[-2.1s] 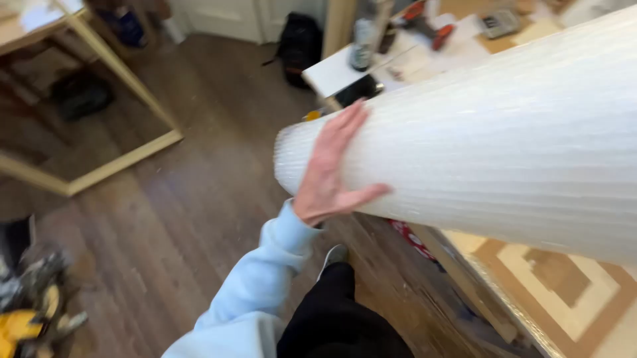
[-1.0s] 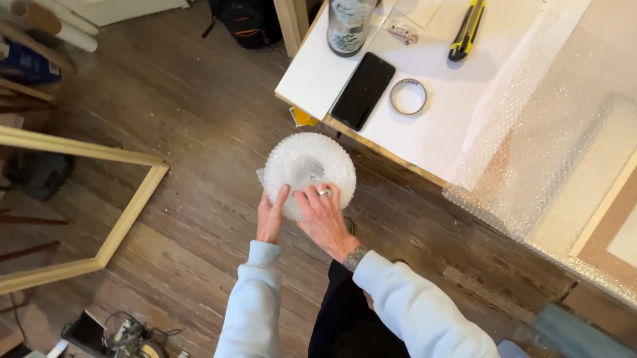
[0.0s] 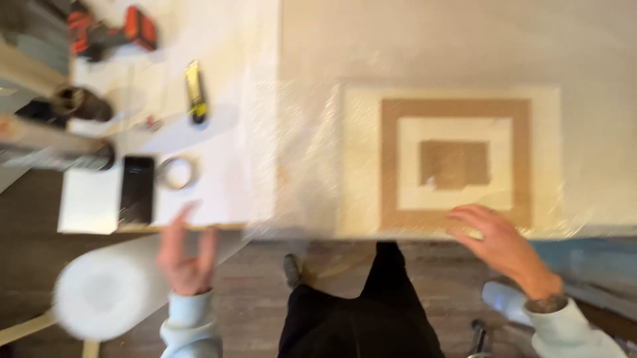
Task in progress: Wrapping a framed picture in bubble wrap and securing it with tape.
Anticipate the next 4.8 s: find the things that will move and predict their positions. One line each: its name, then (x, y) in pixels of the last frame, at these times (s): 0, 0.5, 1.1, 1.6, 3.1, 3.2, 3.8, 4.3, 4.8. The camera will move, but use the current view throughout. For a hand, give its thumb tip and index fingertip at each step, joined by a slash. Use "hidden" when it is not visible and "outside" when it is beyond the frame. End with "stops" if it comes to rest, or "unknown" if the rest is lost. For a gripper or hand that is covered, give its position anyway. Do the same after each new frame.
framed picture with brown-taped back: (454, 164) (454, 164) (450, 154) (441, 174) (449, 172) (452, 174) (452, 175) (455, 169) (445, 187)
sheet of bubble wrap: (418, 161) (389, 172) (404, 171) (405, 185) (412, 185) (411, 186) (415, 187) (418, 183) (417, 192)
left hand: (210, 234)/(187, 214) (436, 117)/(431, 83) (441, 110)/(426, 81) (432, 98)/(415, 94) (432, 90)/(422, 91) (434, 80)/(419, 83) (301, 85)/(287, 96) (365, 99)/(361, 76) (359, 80)/(348, 88)
right hand: (446, 234)/(443, 216) (498, 112)/(491, 96) (473, 98)/(480, 84) (474, 100)/(478, 99) (449, 94)/(440, 92) (450, 95)/(442, 93) (454, 96)/(445, 102) (457, 95)/(449, 101) (512, 111)/(506, 119)

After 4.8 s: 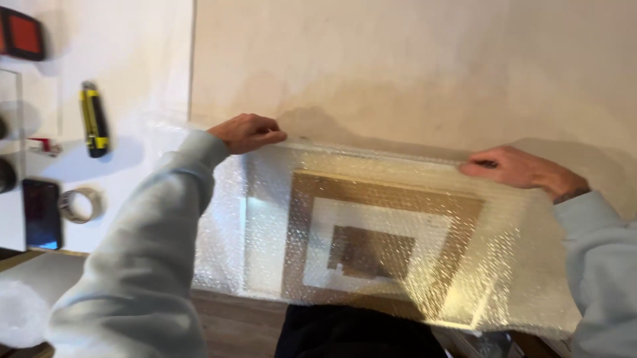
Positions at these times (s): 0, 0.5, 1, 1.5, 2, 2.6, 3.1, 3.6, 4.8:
framed picture with brown-taped back: (370, 254) (376, 241) stops
sheet of bubble wrap: (363, 236) (372, 224) (363, 226) (363, 226) (364, 217) (371, 215) stops
left hand: (282, 133)/(280, 133) (285, 132)/(277, 123) (257, 196)/(242, 182) (253, 261)/(232, 245) (188, 230)/(160, 218) (175, 243)/(165, 233) (284, 279)/(277, 258) (253, 270)/(235, 248) (264, 275)/(236, 251)
right hand: (467, 167)/(467, 168) (519, 168)/(527, 162) (516, 191)/(527, 187) (448, 270)/(463, 247) (441, 262)/(465, 247) (448, 266)/(467, 249) (449, 266)/(459, 254) (456, 266)/(458, 256) (464, 282)/(472, 269)

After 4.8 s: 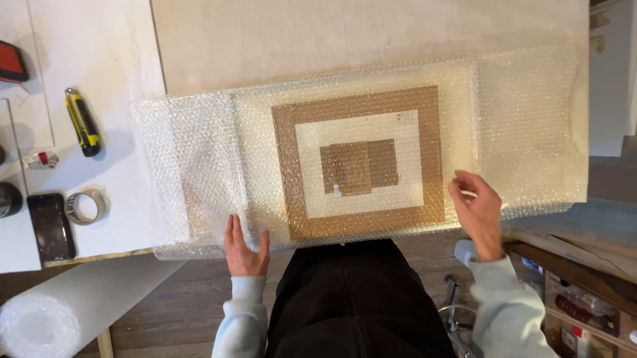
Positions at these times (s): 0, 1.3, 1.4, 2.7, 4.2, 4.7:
framed picture with brown-taped back: (358, 166) (350, 182) (349, 183) (382, 184) (334, 200) (312, 196)
sheet of bubble wrap: (358, 156) (388, 165) (391, 162) (397, 170) (344, 196) (327, 194)
left hand: (267, 232)/(235, 215) (437, 78)/(424, 60) (435, 79)/(420, 61) (463, 66)/(477, 51) (538, 123)/(498, 132) (429, 84)/(403, 78)
right hand: (451, 184)/(456, 171) (458, 222)/(441, 223) (457, 222)/(442, 224) (484, 198)/(468, 168) (382, 235)/(373, 226) (384, 262)/(372, 248)

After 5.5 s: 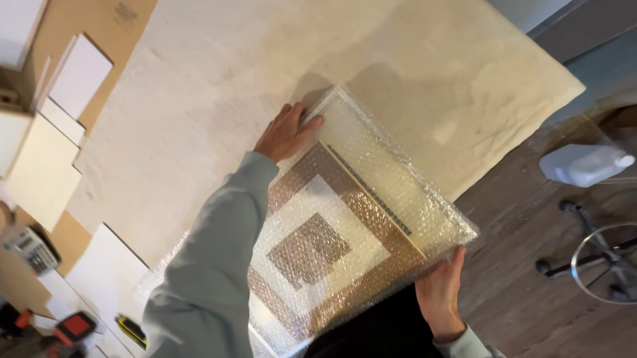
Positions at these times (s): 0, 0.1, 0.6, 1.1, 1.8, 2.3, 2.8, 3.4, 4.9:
framed picture with brown-taped back: (309, 251) (307, 245) (311, 224) (315, 239) (310, 241) stops
sheet of bubble wrap: (323, 234) (317, 233) (287, 225) (293, 246) (298, 236) (299, 231) (304, 226) stops
left hand: (320, 119)/(307, 113) (323, 114)/(308, 107) (215, 202)/(203, 188) (290, 290)/(270, 283) (277, 286)/(264, 283) (276, 266)/(263, 270) (258, 254)/(250, 252) (263, 248)/(255, 248) (276, 257)/(264, 256)
right hand: (462, 248)/(431, 234) (460, 243)/(431, 229) (482, 215)/(429, 207) (474, 167)/(469, 158) (439, 166)/(440, 146) (430, 170)/(432, 151) (431, 162)/(429, 141) (428, 159)/(422, 141) (423, 154)/(418, 136)

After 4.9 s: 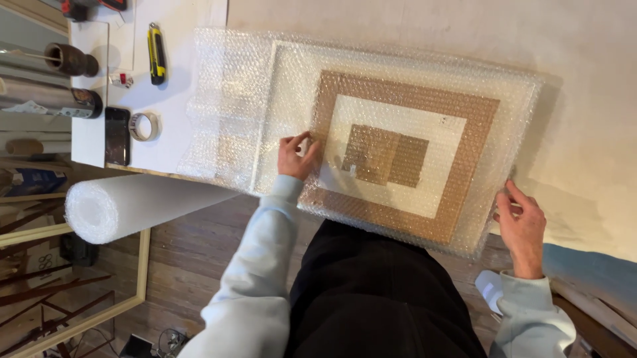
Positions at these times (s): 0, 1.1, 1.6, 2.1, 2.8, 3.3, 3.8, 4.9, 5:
framed picture with brown-taped back: (384, 156) (384, 156) (370, 201) (384, 202) (370, 205) (357, 194) (368, 197) (377, 193) (361, 204)
sheet of bubble wrap: (358, 144) (358, 144) (357, 173) (388, 176) (380, 175) (372, 167) (380, 168) (389, 173) (382, 179)
left hand: (317, 145)/(305, 133) (331, 240)/(327, 240) (308, 242)/(291, 236) (311, 234)/(300, 227) (319, 230)/(300, 223) (304, 200)/(287, 201) (296, 200)/(292, 202) (301, 228)/(293, 226) (301, 222)/(295, 222)
right hand: (501, 196)/(508, 182) (359, 134)/(349, 127) (330, 108)/(331, 109) (346, 100)/(342, 108) (338, 149)/(331, 149) (305, 156)/(305, 153) (308, 155)/(314, 152) (360, 89)/(366, 89) unknown

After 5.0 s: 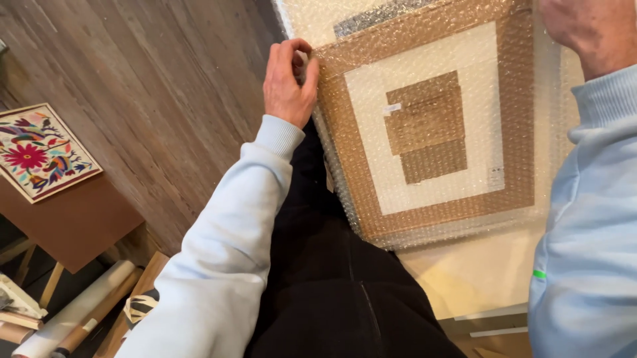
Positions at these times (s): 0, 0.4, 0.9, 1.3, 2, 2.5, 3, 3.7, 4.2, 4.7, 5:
framed picture with brown-taped back: (426, 127) (426, 136) (432, 148) (414, 156) (408, 183) (402, 184) (402, 139) (383, 132) (379, 130) (387, 133) (398, 118)
sheet of bubble wrap: (423, 114) (421, 115) (426, 121) (402, 123) (384, 116) (398, 130) (415, 105) (448, 67) (447, 61) (469, 52) (473, 39)
left hand: (314, 57)/(307, 47) (300, 71)/(307, 59) (299, 78)/(308, 69) (313, 143)/(303, 128) (292, 162)/(290, 152) (286, 151)/(282, 134) (265, 43)/(281, 4) (295, 7)/outside (307, 45)/outside (297, 26)/(302, 3) (295, 10)/(297, 0)

